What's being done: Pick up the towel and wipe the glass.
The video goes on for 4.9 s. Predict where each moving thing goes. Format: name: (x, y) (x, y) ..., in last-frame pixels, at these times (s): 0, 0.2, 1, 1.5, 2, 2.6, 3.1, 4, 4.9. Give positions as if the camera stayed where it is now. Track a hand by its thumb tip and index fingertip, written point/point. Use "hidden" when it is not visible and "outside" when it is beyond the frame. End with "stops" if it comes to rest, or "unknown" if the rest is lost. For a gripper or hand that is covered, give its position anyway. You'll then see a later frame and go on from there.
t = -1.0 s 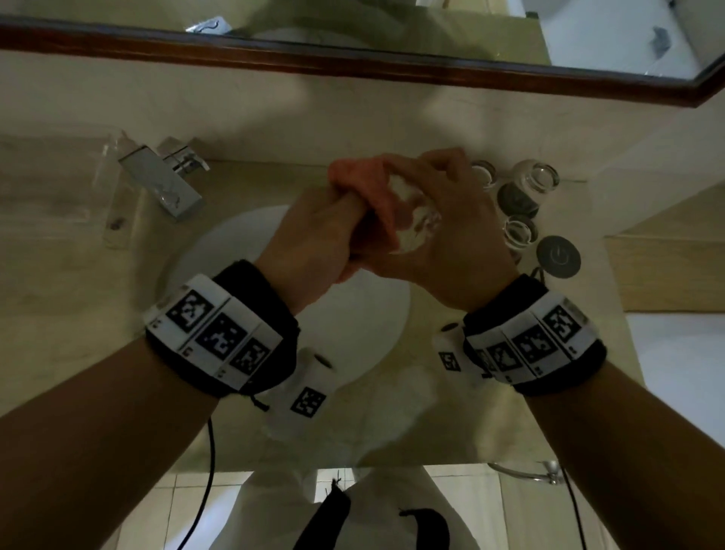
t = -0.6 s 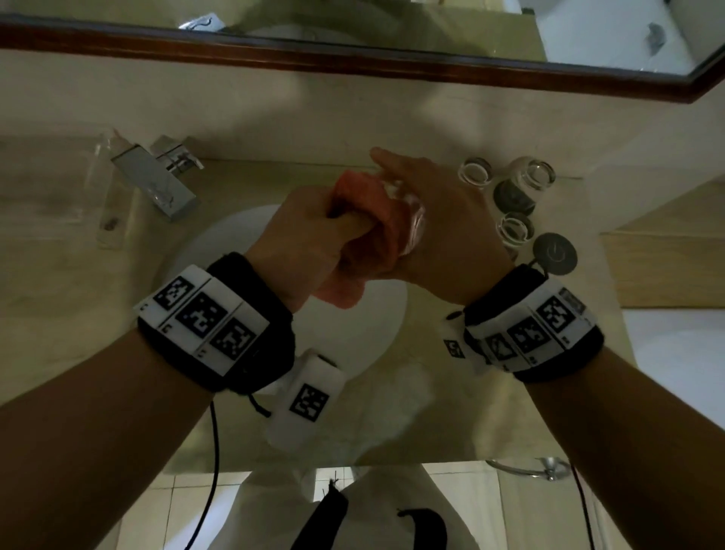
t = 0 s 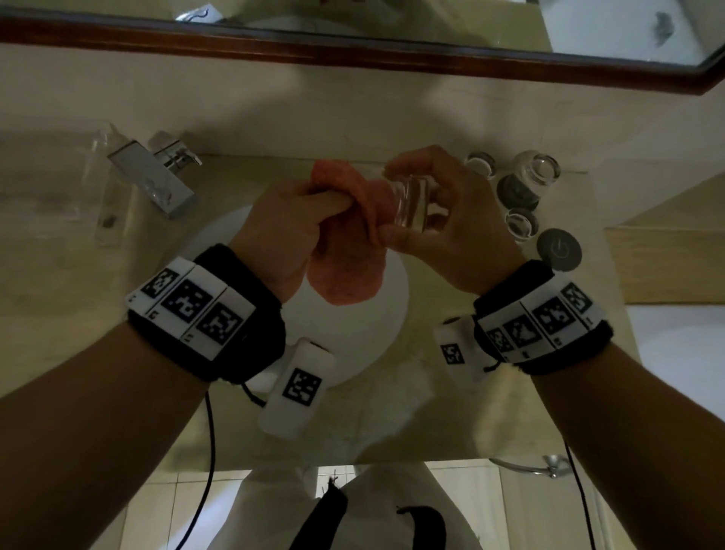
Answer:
orange towel: (348, 235) (351, 227) (352, 226) (354, 237) (351, 241) (357, 242) (353, 237) (343, 222) (493, 240)
clear drinking glass: (400, 203) (399, 205) (404, 204) (401, 218) (397, 218) (407, 215) (409, 224) (474, 207) (583, 242)
left hand: (352, 194)/(370, 191) (355, 192)/(372, 187) (351, 184)/(372, 189) (350, 193)/(376, 200) (348, 197)/(369, 196) (361, 199)/(377, 203) (368, 188)/(379, 213) (339, 189)/(346, 175) (488, 211)/(506, 202)
right hand: (378, 232)/(394, 179) (396, 176)/(392, 195) (386, 215)/(398, 189) (391, 194)/(390, 206) (394, 187)/(390, 200) (382, 220)/(386, 195) (371, 264)/(387, 186) (474, 205)/(473, 203) (568, 234)/(596, 224)

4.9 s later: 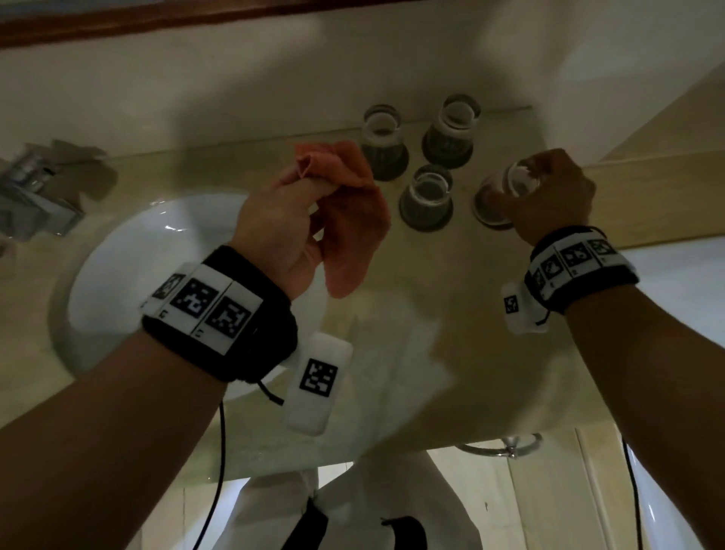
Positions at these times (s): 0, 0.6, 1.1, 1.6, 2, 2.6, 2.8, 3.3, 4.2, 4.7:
orange towel: (349, 213) (420, 217) (364, 194) outside outside hidden hidden hidden outside outside
left hand: (336, 179)/(350, 164) (410, 184)/(428, 175) (366, 153)/(382, 126) outside unknown
right hand: (485, 187)/(522, 168) (488, 199)/(529, 159) (355, 192)/(361, 162) outside outside unknown

